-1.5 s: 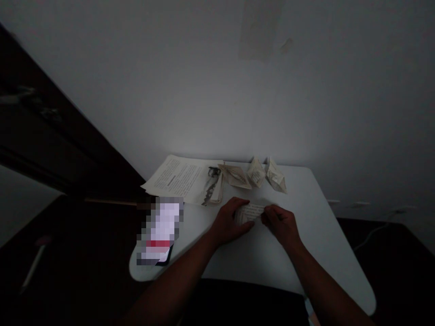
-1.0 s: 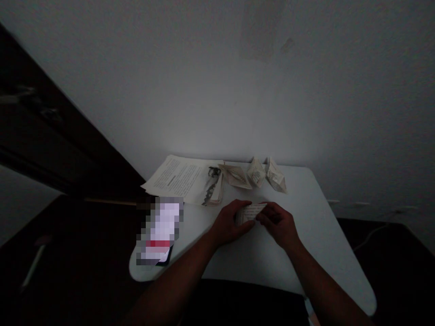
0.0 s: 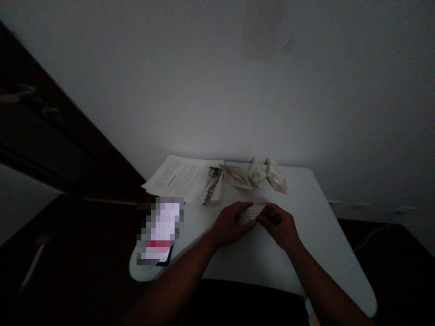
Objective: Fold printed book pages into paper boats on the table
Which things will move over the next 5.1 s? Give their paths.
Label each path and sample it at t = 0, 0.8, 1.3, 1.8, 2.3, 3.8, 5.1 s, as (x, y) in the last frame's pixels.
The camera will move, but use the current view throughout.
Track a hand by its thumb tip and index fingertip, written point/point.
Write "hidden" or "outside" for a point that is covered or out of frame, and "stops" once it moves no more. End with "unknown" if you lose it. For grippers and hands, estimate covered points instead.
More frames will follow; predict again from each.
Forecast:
left hand: (254, 225)/(254, 205) (252, 222)/(254, 206) (251, 222)/(251, 202) (252, 223)/(250, 201) (251, 223)/(250, 199) (255, 223)/(251, 205) (248, 218)/(253, 199)
right hand: (258, 218)/(259, 208) (258, 219)/(257, 210) (255, 219)/(254, 208) (256, 219)/(254, 208) (257, 217)/(264, 212) (254, 225)/(253, 217) (253, 219)/(253, 222)

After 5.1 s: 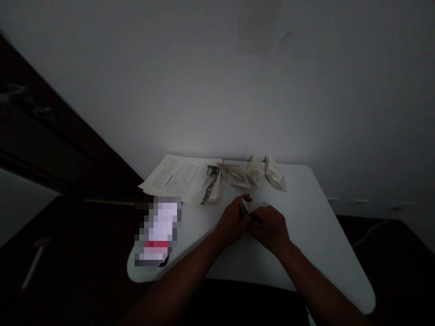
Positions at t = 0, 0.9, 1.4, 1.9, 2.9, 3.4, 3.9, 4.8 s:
partly folded printed book page: (245, 212) (244, 209) (247, 209) (256, 211) (264, 214) (265, 214) (263, 213) (256, 215)
left hand: (246, 217)/(251, 198) (243, 212)/(247, 196) (243, 214)/(248, 200) (252, 218)/(254, 201) (254, 221)/(253, 209) (255, 220)/(253, 216) (252, 217)/(251, 209) (255, 233)/(252, 202)
right hand: (251, 217)/(251, 221) (250, 214)/(250, 216) (251, 214)/(252, 210) (256, 208)/(257, 208) (258, 209)/(259, 213) (258, 207)/(256, 212) (259, 222)/(257, 222) (260, 211)/(247, 213)

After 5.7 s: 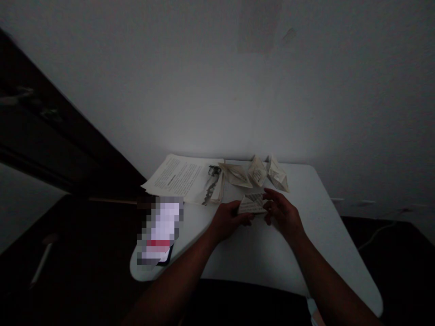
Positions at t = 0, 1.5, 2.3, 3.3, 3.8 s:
partly folded printed book page: (253, 205) (251, 211) (254, 206) (252, 209) (250, 214)
left hand: (254, 216)/(252, 212) (252, 211)/(250, 214) (241, 199)/(245, 200) (242, 202)/(243, 204) (241, 209)/(243, 201)
right hand: (270, 207)/(267, 193) (264, 205)/(260, 206) (266, 204)/(264, 206) (264, 206)/(262, 208) (260, 211)/(261, 215)

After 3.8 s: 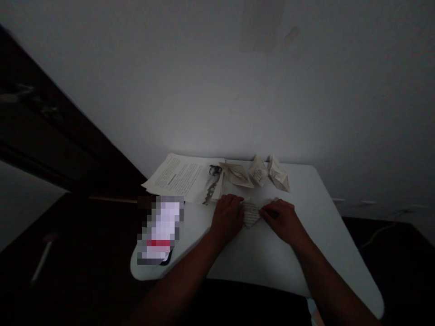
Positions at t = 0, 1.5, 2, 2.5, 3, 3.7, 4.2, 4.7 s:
left hand: (242, 209)/(244, 201) (248, 222)/(248, 214) (249, 222)/(248, 213) (248, 226)/(256, 219) (248, 225)/(255, 217) (248, 224)/(254, 220) (240, 221)/(247, 213) (240, 219)/(245, 213)
right hand: (261, 211)/(262, 215) (258, 241)/(251, 227) (267, 227)/(260, 213) (266, 239)/(260, 223) (265, 230)/(254, 214) (259, 218)/(253, 204) (261, 227)/(257, 217) (254, 219)/(246, 205)

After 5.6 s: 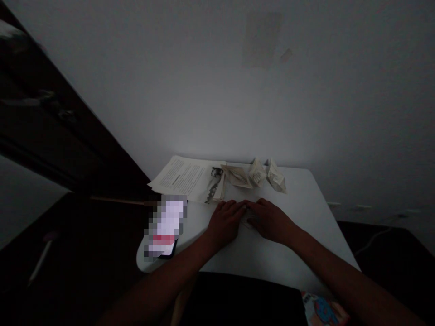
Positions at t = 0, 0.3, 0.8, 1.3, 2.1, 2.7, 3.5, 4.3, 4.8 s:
left hand: (240, 219)/(248, 208) (239, 218)/(247, 211) (238, 219)/(247, 211) (239, 218)/(246, 213) (239, 219)/(246, 213) (238, 219)/(246, 213) (234, 225)/(246, 213) (250, 229)/(250, 225) (246, 228)/(249, 226)
right hand: (251, 220)/(244, 203) (257, 222)/(250, 208) (267, 226)/(257, 213) (248, 200)/(252, 205) (248, 203)/(255, 205) (259, 210)/(267, 215) (250, 215)/(245, 206) (259, 230)/(255, 223) (260, 232)/(256, 224)

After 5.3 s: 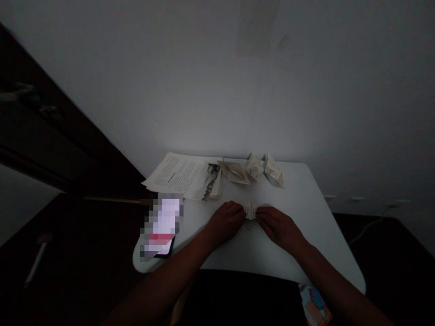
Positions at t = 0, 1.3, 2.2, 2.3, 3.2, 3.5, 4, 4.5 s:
left hand: (244, 218)/(245, 219) (245, 224)/(245, 218) (242, 219)/(244, 218) (243, 221)/(244, 220) (235, 224)/(236, 214) (236, 217)/(236, 216) (240, 212)/(235, 215) (237, 221)/(236, 217)
right hand: (261, 223)/(253, 219) (263, 227)/(254, 217) (260, 216)/(265, 198) (259, 218)/(263, 196) (254, 222)/(247, 215) (252, 219)/(246, 214) (248, 212)/(248, 215) (252, 223)/(246, 216)

